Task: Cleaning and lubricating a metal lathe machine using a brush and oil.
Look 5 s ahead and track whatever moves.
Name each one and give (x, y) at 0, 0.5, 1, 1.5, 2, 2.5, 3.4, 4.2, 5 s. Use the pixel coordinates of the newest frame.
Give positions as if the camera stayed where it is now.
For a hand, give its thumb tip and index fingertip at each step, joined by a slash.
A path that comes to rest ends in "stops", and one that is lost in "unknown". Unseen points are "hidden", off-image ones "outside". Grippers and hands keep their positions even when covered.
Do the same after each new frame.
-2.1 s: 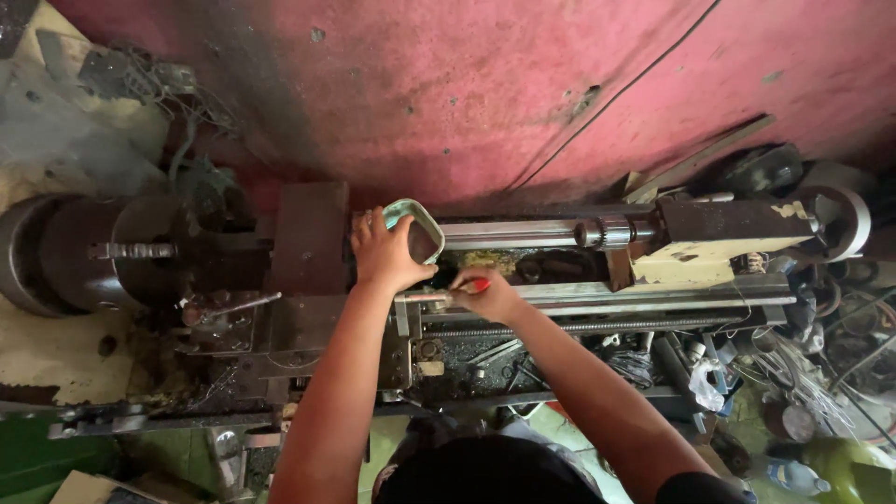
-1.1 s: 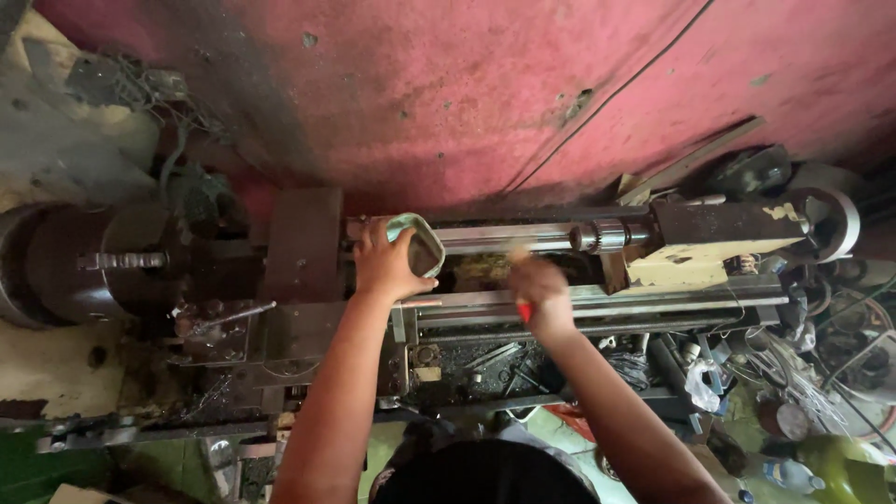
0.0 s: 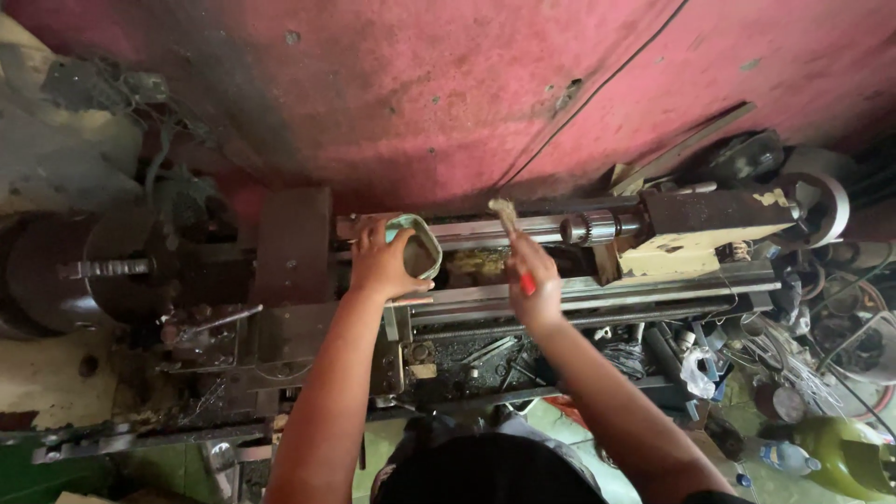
small paintbrush with red-tipped handle: (514, 244) (480, 284) (502, 279) (493, 299) (533, 287) (545, 273) (550, 271) (518, 279) (507, 267)
right hand: (512, 260)/(508, 239) (482, 280)/(475, 292) (501, 273)/(510, 276) (499, 312)/(488, 300) (530, 291)/(533, 284) (543, 274)/(549, 269) (544, 268)/(551, 269) (517, 279)/(515, 275) (506, 276)/(502, 264)

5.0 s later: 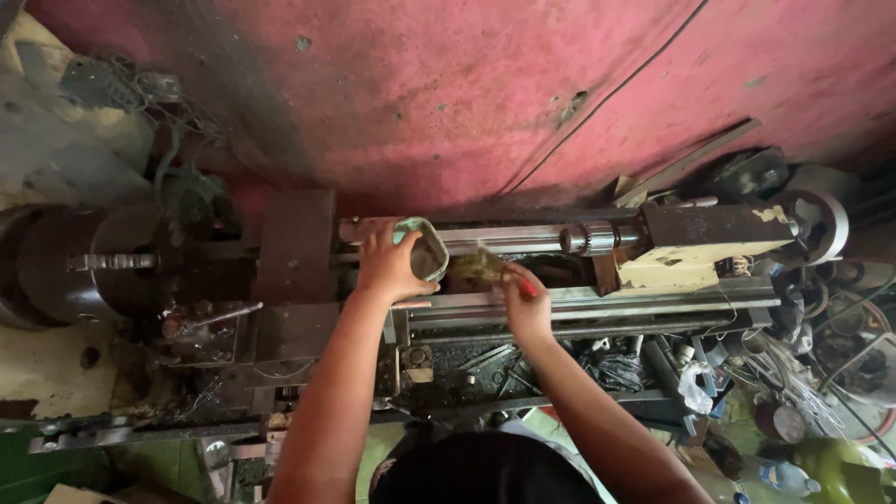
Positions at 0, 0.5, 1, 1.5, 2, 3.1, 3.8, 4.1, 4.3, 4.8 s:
small paintbrush with red-tipped handle: (507, 274) (476, 296) (489, 291) (488, 288) (477, 324) (455, 317) (449, 323) (444, 326) (445, 317) (434, 319)
pale green plastic oil container: (420, 251) (420, 251) (419, 250) (415, 249) (407, 240) (365, 243) (377, 251) stops
left hand: (434, 289)/(421, 237) (434, 289)/(419, 237) (436, 287)/(419, 235) (433, 287)/(414, 235) (426, 281)/(403, 229) (383, 284)/(361, 230) (390, 292)/(375, 238) stops
right hand: (505, 283)/(501, 272) (480, 311)/(476, 304) (489, 301)/(480, 290) (493, 293)/(489, 285) (477, 335)/(472, 334) (453, 332)/(446, 323) (438, 332)/(436, 325) (443, 340)/(434, 329) (444, 335)/(435, 319) (437, 336)/(422, 324)

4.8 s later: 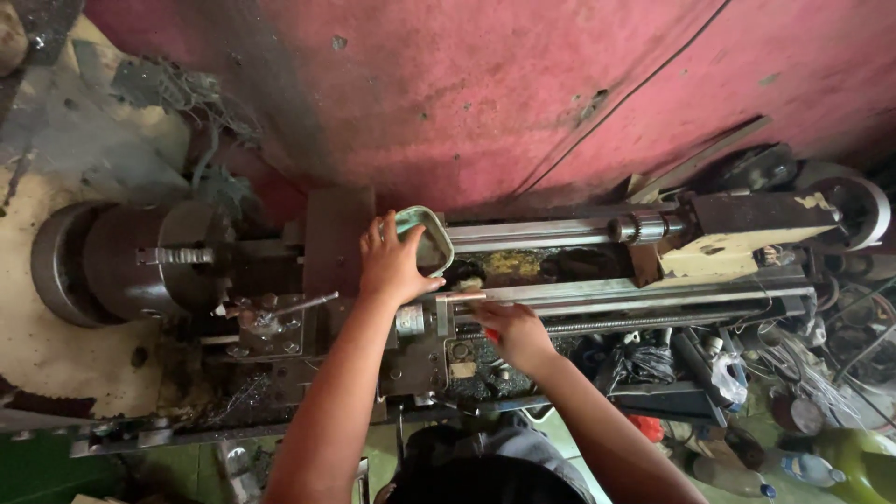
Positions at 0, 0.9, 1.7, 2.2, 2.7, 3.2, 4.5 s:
small paintbrush with red-tipped handle: (482, 314) (476, 287) (507, 296) (508, 307) (502, 310) (499, 300) (488, 313)
pale green plastic oil container: (423, 242) (418, 241) (424, 245) (428, 251) (430, 253) stops
right hand: (485, 330)/(470, 318) (497, 305)/(480, 295) (524, 306)/(512, 303) (525, 324)/(517, 323) (511, 326)/(490, 318) (502, 322)/(493, 316) (493, 325)/(486, 312)

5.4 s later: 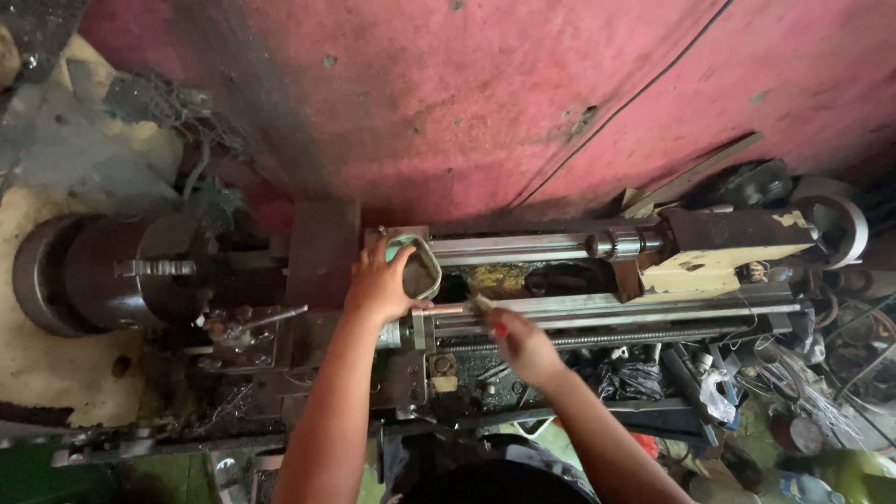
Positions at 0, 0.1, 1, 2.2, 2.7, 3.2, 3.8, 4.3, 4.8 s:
small paintbrush with red-tipped handle: (489, 315) (481, 332) (507, 322) (486, 335) (486, 329) (478, 318) (514, 317) (500, 322) (487, 318)
right hand: (491, 334)/(483, 328) (477, 352)/(478, 345) (508, 343)/(499, 328) (489, 360)/(474, 345) (484, 352)/(474, 338) (483, 333)/(479, 321) (524, 325)/(519, 315) (502, 331)/(502, 318) (489, 324)/(488, 318)

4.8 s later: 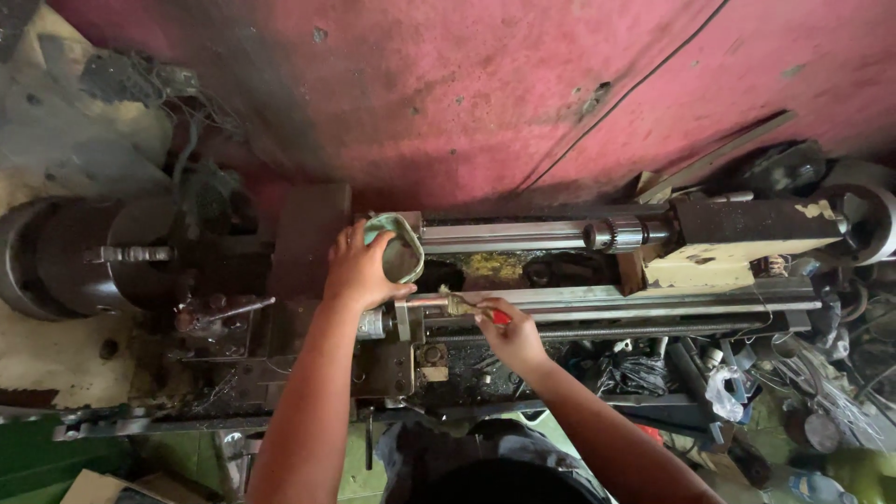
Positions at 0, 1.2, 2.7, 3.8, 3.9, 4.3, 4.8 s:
small paintbrush with red-tipped handle: (477, 311) (510, 303) (483, 311) (523, 306) (499, 301) (487, 301) (510, 299)
right hand: (479, 318)/(478, 311) (518, 309)/(515, 305) (487, 317)/(481, 311) (540, 305)/(532, 301) (512, 306)/(505, 299) (501, 304)/(491, 297) (527, 300)/(518, 296)

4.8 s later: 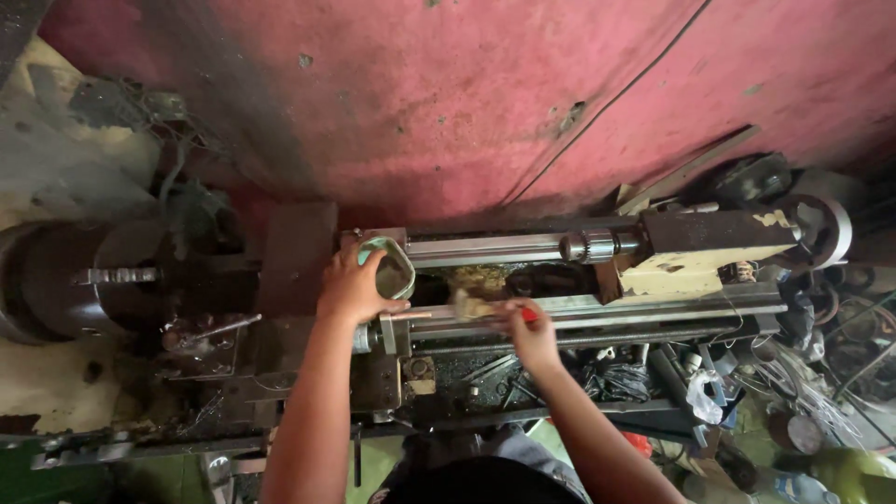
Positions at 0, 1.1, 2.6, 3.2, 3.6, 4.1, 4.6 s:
small paintbrush with red-tipped handle: (494, 309) (563, 307) (491, 313) (441, 304) (466, 294) (494, 298) (498, 308)
right hand: (510, 310)/(501, 306) (581, 308)/(572, 303) (504, 308)/(498, 312) (442, 304)/(437, 302) (476, 295)/(472, 289) (497, 301)/(491, 297) (513, 305)/(505, 302)

